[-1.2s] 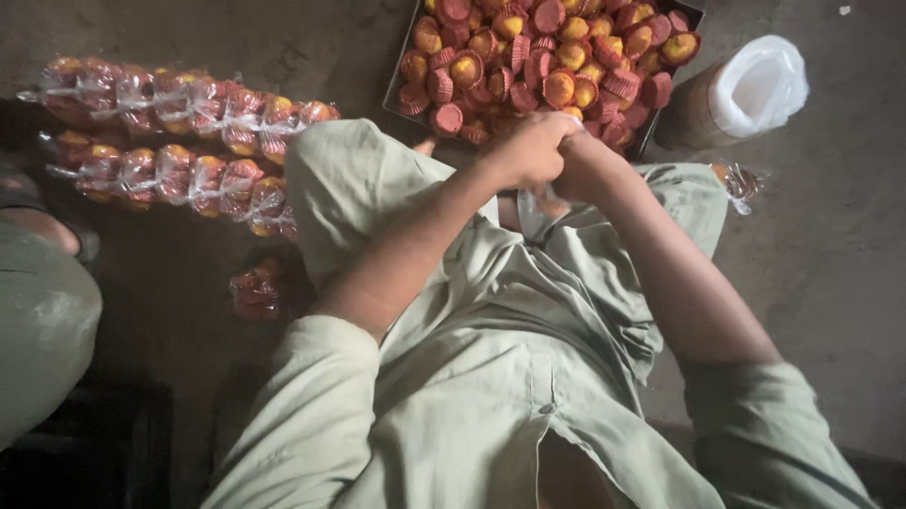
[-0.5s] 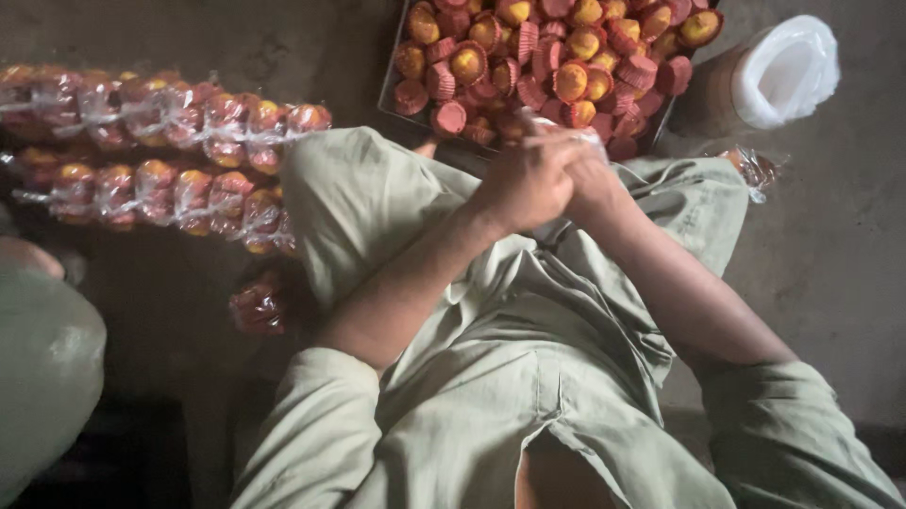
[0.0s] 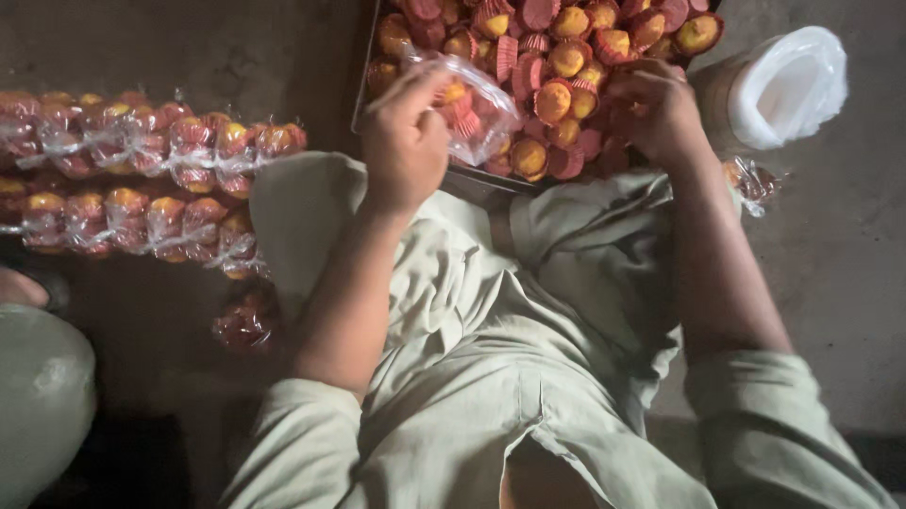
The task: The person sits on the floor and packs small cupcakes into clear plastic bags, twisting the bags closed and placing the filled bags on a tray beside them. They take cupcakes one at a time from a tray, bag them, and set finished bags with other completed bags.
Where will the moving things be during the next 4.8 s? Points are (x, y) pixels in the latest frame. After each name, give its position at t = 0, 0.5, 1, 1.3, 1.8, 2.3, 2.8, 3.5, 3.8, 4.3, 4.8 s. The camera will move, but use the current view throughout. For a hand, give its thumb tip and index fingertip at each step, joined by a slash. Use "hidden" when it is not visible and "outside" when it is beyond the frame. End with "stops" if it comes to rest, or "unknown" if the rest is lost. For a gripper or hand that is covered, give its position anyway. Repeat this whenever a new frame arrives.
clear plastic bag: (464, 107) (417, 77) (401, 76) (404, 75) (426, 80) (488, 142) (549, 211) (618, 265) (611, 269) (629, 329) (552, 295)
handful of cupcakes in red liners: hidden hidden (567, 86) (538, 72) (536, 80) (730, 210) (619, 235) (611, 264) (607, 269) (578, 279) (552, 289)
left hand: (421, 107)/(446, 64) (367, 86)/(374, 39) (340, 87)/(333, 27) (345, 84)/(340, 29) (378, 83)/(378, 36) (453, 138)/(481, 100) (527, 202)/(566, 170) (717, 338)/(720, 332) (702, 355)/(714, 354) (660, 317)/(666, 305) (534, 310)/(535, 288)
right hand: (626, 107)/(626, 79) (562, 110)/(585, 77) (537, 97)/(569, 64) (527, 98)/(549, 46) (522, 95)/(538, 55) (729, 211)/(756, 193) (590, 272)/(652, 238) (620, 306)/(624, 280) (622, 320)/(625, 292) (652, 351)/(652, 344) (589, 328)/(586, 307)

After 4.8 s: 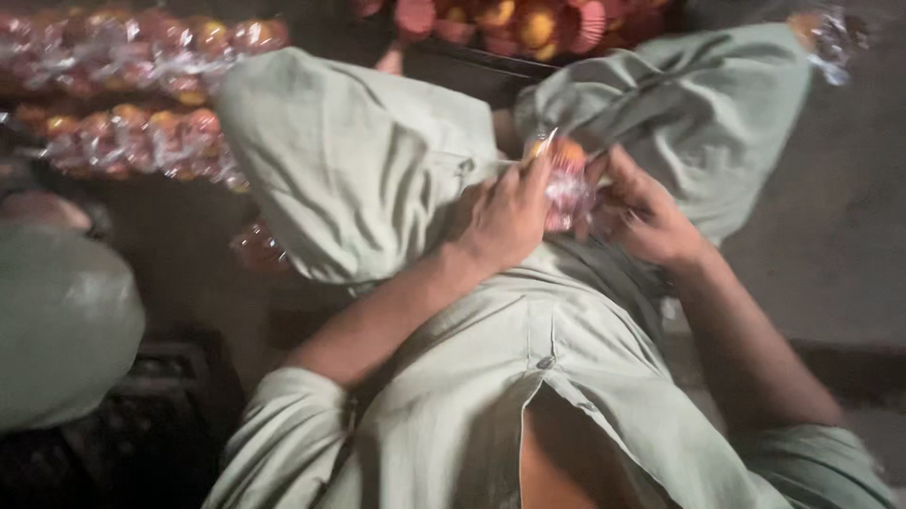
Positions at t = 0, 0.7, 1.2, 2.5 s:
clear plastic bag: (562, 184) (647, 104) (671, 128) (260, 249)
handful of cupcakes in red liners: (562, 177) (647, 98) (667, 113) (260, 249)
left hand: (538, 197)/(539, 173) (639, 174)/(641, 150) (663, 198)/(721, 135) (196, 238)/(207, 231)
right hand: (598, 210)/(594, 185) (625, 172)/(651, 132) (708, 170)/(708, 162) (566, 108)/(567, 103)

